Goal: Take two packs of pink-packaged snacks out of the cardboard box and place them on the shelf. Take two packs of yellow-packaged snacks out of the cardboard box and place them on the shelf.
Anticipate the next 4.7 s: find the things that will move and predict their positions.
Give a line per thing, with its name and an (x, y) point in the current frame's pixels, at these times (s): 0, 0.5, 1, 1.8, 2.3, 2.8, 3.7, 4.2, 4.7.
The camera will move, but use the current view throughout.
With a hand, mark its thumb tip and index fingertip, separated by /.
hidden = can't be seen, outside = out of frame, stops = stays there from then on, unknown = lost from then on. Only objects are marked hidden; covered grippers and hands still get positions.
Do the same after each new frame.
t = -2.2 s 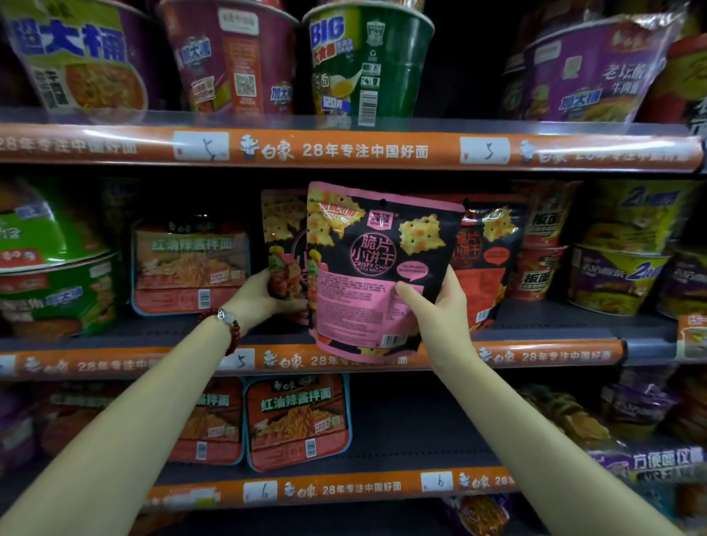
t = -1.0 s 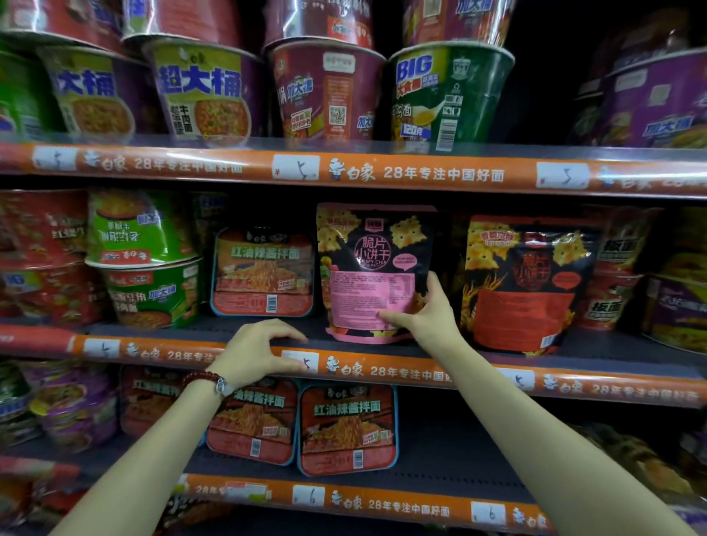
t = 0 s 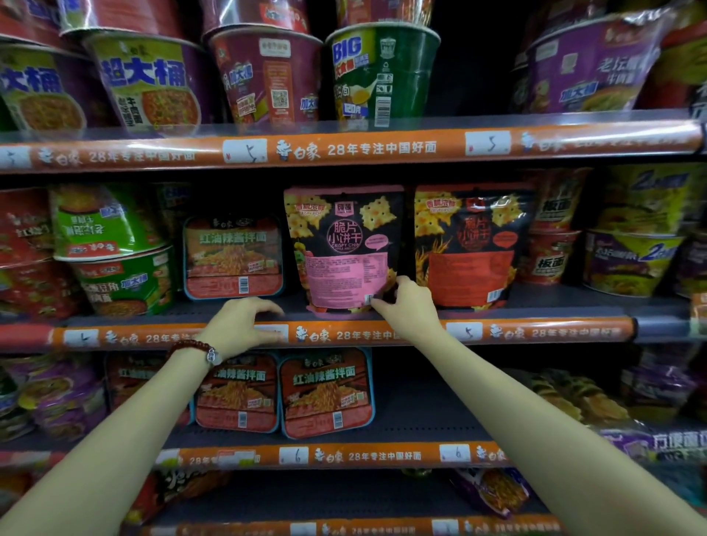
left hand: (284, 333)/(283, 312) (398, 340)/(399, 332) (681, 431)/(671, 421) outside outside outside outside outside outside
right hand: (371, 297)/(391, 291) (453, 345)/(452, 336) outside outside outside outside outside outside outside

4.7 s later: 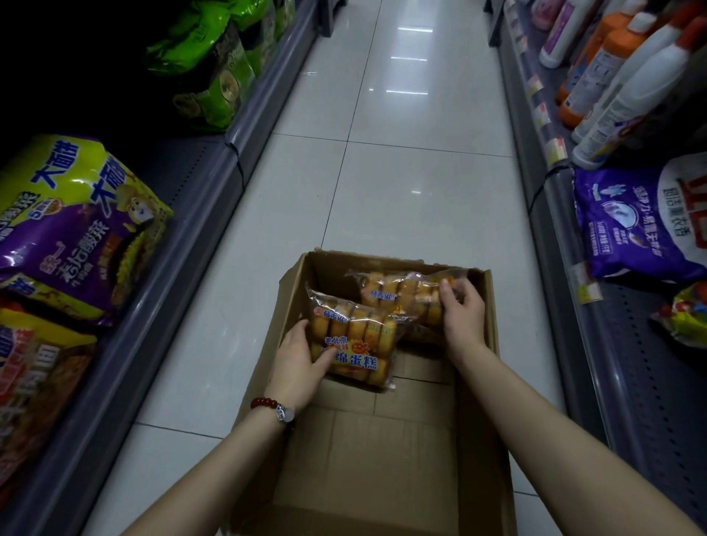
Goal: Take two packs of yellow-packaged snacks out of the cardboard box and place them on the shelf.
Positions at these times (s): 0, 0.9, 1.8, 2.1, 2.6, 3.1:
clear pack of yellow sponge cakes: (353, 341) (380, 382) hidden hidden hidden hidden
clear pack of yellow sponge cakes: (407, 297) (409, 314) hidden hidden hidden hidden
left hand: (336, 344)/(311, 312) (356, 350)/(351, 349) unknown

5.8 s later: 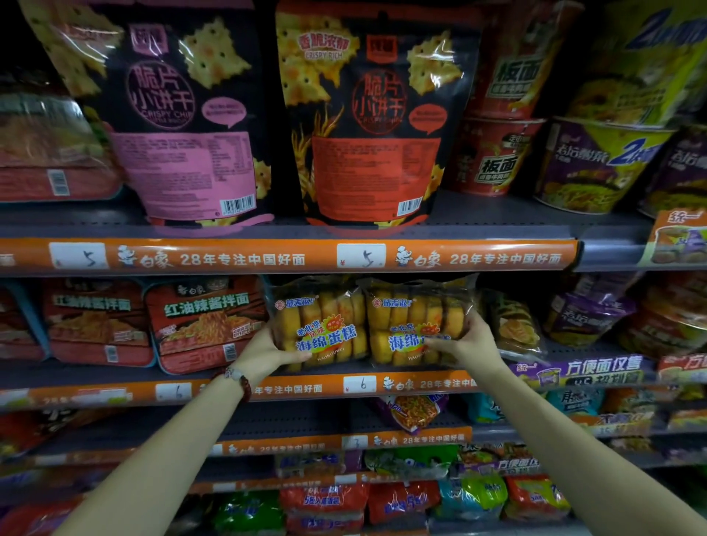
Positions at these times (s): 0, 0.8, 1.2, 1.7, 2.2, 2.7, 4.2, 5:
clear pack of yellow sponge cakes: (319, 326) (346, 332) (323, 339) (348, 351) stops
clear pack of yellow sponge cakes: (418, 324) (431, 312) (371, 314) (360, 311) (350, 312) stops
left hand: (315, 358)/(300, 326) (332, 369)/(319, 324) (320, 364)/(309, 325) (315, 366)/(310, 327) (314, 365)/(308, 330) (312, 359)/(296, 325) (512, 367)/(502, 362) (476, 343)/(446, 305)
right hand: (422, 340)/(440, 312) (439, 311)/(453, 293) (385, 306)/(401, 285) (365, 322)/(395, 276) (362, 312)/(388, 279) (356, 321)/(382, 278) (568, 383)/(565, 372) (527, 340)/(541, 326)

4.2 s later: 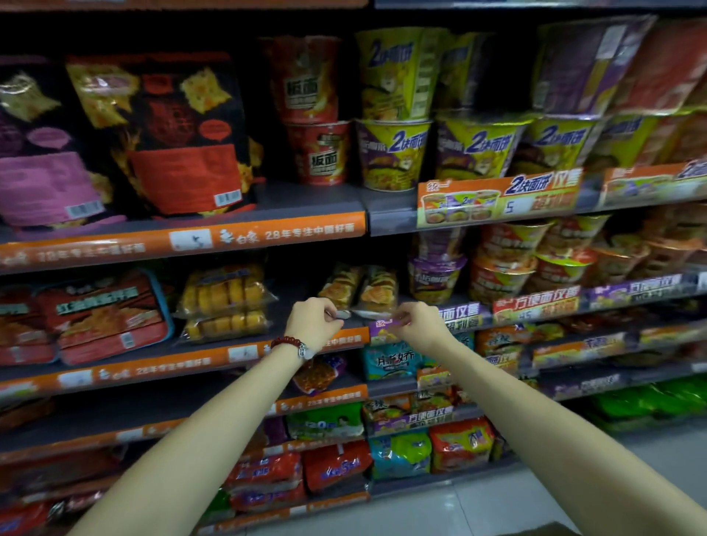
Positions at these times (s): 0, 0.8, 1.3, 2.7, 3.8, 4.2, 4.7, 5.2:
red and black cracker pouch: (171, 135) (171, 135) (171, 135) (171, 135) (171, 135) (175, 142) (165, 117) (146, 132)
narrow clear pack of pastries: (340, 287) (338, 288) (331, 295) (302, 301) stops
narrow clear pack of pastries: (378, 292) (377, 290) (367, 292) (345, 302) stops
left hand: (341, 318)/(337, 315) (337, 307)/(319, 280) (337, 317)/(313, 303) (286, 298)/(277, 289) (119, 233)/(110, 211) (143, 240)/(138, 223) stops
right hand: (389, 326)/(393, 318) (378, 300)/(395, 288) (368, 306)/(375, 292) (314, 295)/(314, 284) (210, 174)/(264, 144) (205, 171)/(232, 157) (203, 149)/(236, 133) (173, 169)/(194, 158)

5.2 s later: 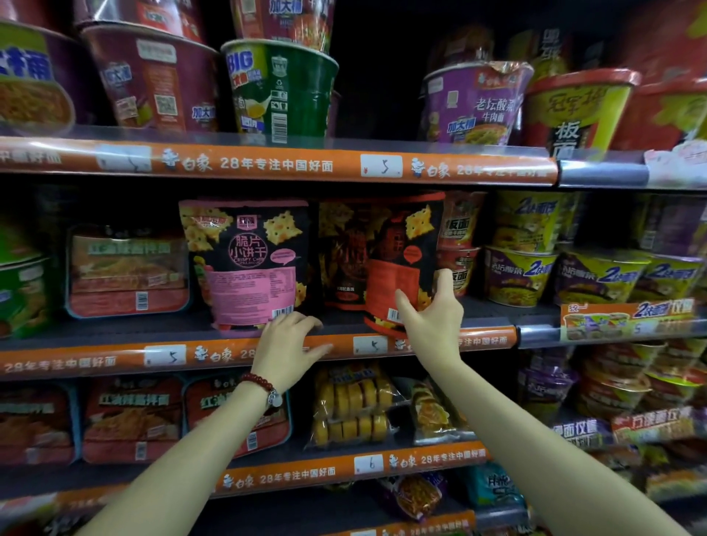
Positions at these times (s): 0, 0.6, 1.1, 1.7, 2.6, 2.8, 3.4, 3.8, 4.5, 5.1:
red and black cracker pouch: (402, 263) (398, 271) (410, 265) (394, 263) (369, 268) (354, 268) (353, 267) (392, 264) (378, 262) (362, 261)
left hand: (331, 341)/(321, 322) (330, 344)/(320, 323) (331, 343)/(322, 321) (331, 344)/(321, 323) (328, 347)/(319, 325) (329, 348)/(320, 326) (328, 348)/(315, 326) (329, 347)/(319, 324) (321, 351)/(316, 320) (321, 351)/(316, 319)
right hand: (399, 288)/(418, 281) (402, 280)/(409, 261) (423, 254)/(411, 247) (399, 278)/(419, 266) (350, 314)/(374, 276) (354, 305)/(357, 280) (337, 291)/(354, 268) (376, 285)/(421, 260) (373, 279)/(425, 259) (365, 302)/(411, 258)

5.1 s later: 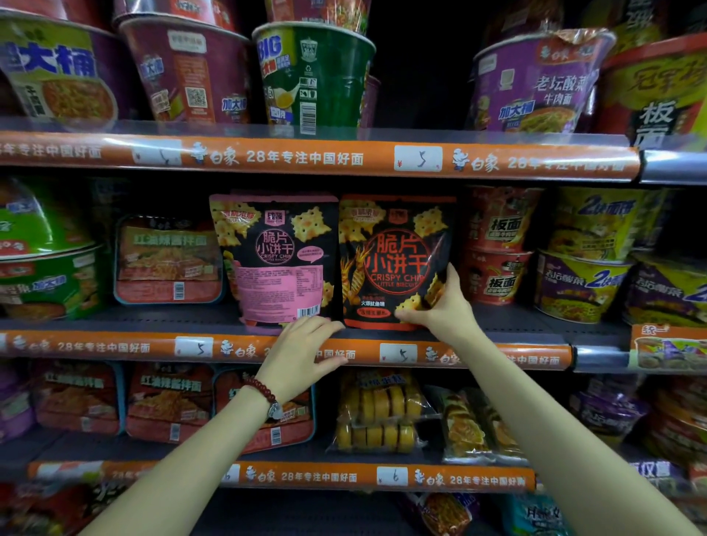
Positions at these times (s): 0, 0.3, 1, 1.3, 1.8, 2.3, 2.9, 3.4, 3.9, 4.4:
pink and black cracker pouch: (276, 261) (276, 261) (276, 261) (276, 261) (280, 262) (258, 257) (264, 268) (275, 271) (312, 261) (340, 263)
left hand: (345, 355)/(343, 321) (346, 355)/(342, 321) (347, 353)/(344, 319) (317, 336)/(319, 312) (263, 298)/(249, 279) (249, 286)/(234, 269) (282, 294)/(254, 250) (277, 302)/(268, 265) (316, 295)/(266, 245) (318, 291)/(285, 264)
right hand: (395, 307)/(449, 261) (404, 319)/(448, 270) (396, 315)/(463, 267) (392, 317)/(454, 274) stops

